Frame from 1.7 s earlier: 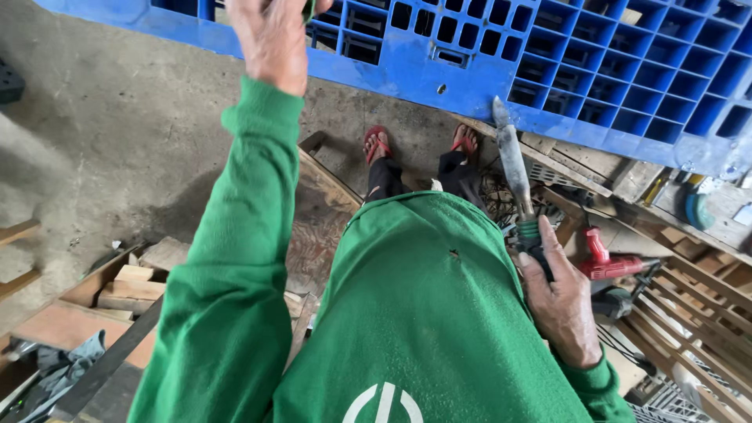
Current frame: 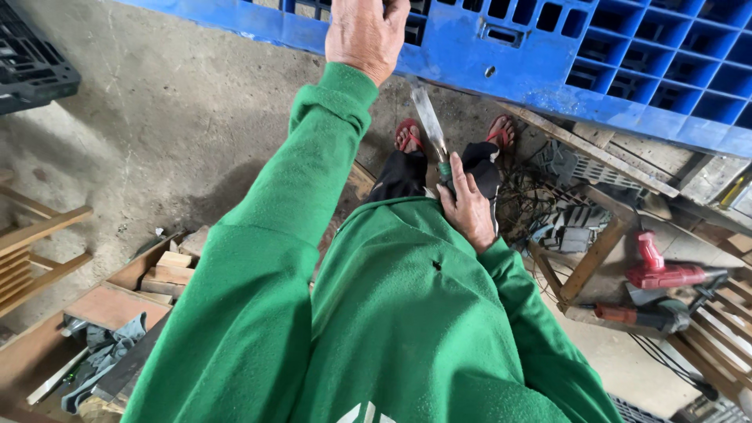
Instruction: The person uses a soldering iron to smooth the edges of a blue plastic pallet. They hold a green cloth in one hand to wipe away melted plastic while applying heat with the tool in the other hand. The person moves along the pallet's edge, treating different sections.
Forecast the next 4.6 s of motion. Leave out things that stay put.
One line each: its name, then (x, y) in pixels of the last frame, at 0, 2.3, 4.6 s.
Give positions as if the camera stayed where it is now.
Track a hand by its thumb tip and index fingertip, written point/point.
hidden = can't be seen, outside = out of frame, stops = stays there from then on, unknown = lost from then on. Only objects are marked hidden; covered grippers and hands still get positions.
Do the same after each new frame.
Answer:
soldering iron with green handle: (437, 143) (441, 136) (445, 130)
left hand: outside outside/(403, 2) unknown

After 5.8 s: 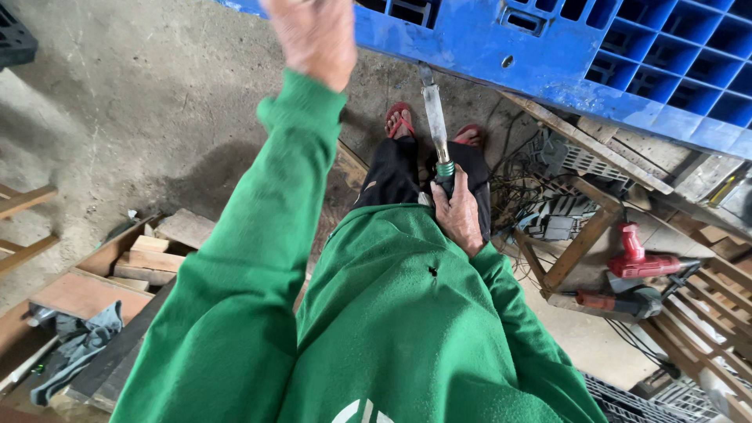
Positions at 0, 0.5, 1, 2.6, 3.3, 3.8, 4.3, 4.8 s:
soldering iron with green handle: (438, 134) (438, 128) (493, 202) (487, 216) (457, 164) (423, 232) (376, 223) (367, 214)
crumpled green cloth: hidden (315, 168) (367, 125) hidden hidden hidden (271, 199) (301, 155)
left hand: outside (319, 171)/(303, 145) (381, 126)/(358, 106) unknown
right hand: (434, 185)/(452, 163) (437, 178)/(457, 152) (507, 251)/(523, 219) (495, 261)/(506, 239) (453, 213)/(465, 189) (399, 263)/(418, 248) (352, 258)/(377, 241) (347, 257)/(370, 241)

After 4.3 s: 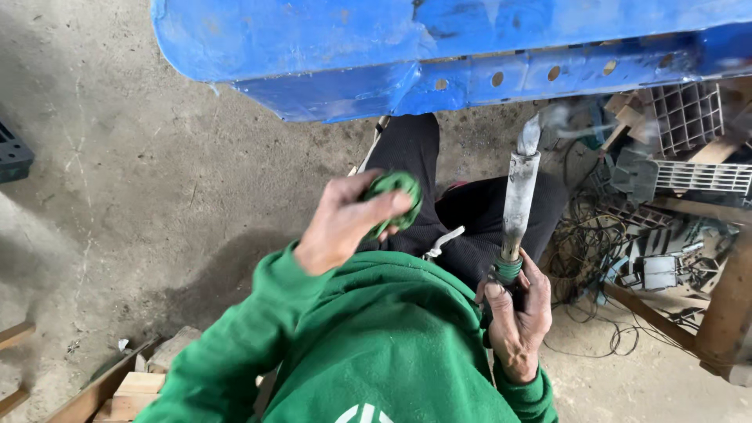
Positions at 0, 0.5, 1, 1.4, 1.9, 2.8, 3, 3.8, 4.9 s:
soldering iron with green handle: (515, 223) (492, 220) (479, 209) (492, 207) (475, 212) (527, 196) (538, 189) (631, 192) outside
crumpled green cloth: (394, 200) (419, 135) (415, 135) (413, 139) (413, 148) (401, 135) (401, 139) (406, 163) outside
left hand: (409, 200)/(412, 200) (415, 116)/(424, 120) (418, 131)/(420, 122) (414, 137)/(417, 125) (403, 134)/(413, 129) (402, 138)/(405, 118) (403, 140)/(406, 119) (448, 154)/(438, 112) outside
right hand: (496, 284)/(521, 251) (483, 289)/(509, 254) (481, 280)/(506, 238) (491, 277)/(518, 234) (480, 280)/(506, 235) (582, 264)/(579, 231) (590, 259)/(589, 201) (631, 311)/(640, 245) outside

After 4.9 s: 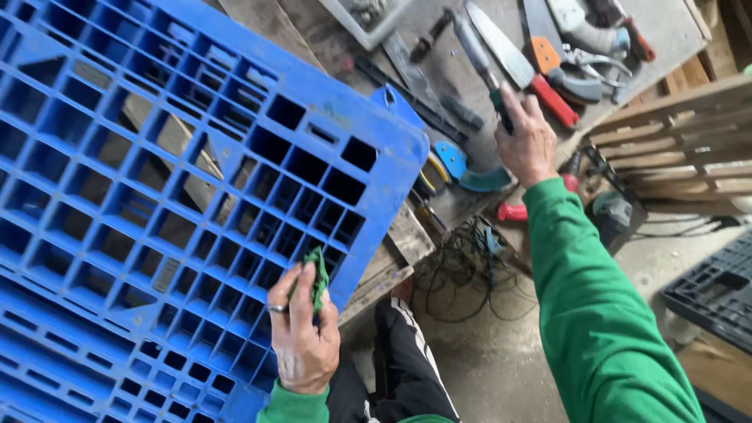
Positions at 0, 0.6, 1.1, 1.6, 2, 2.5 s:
soldering iron with green handle: (484, 71) (469, 32) (492, 29) (673, 60) hidden hidden
crumpled green cloth: (315, 277) (312, 81) outside hidden hidden hidden
left hand: (323, 297)/(307, 268) (328, 107)/(292, 58) (388, 5)/outside unknown
right hand: (500, 128)/(503, 86) (482, 115)/(493, 64) (507, 104)/(515, 59) (540, 180)/(600, 181) (445, 266)/(457, 269) (554, 254)/(598, 272)

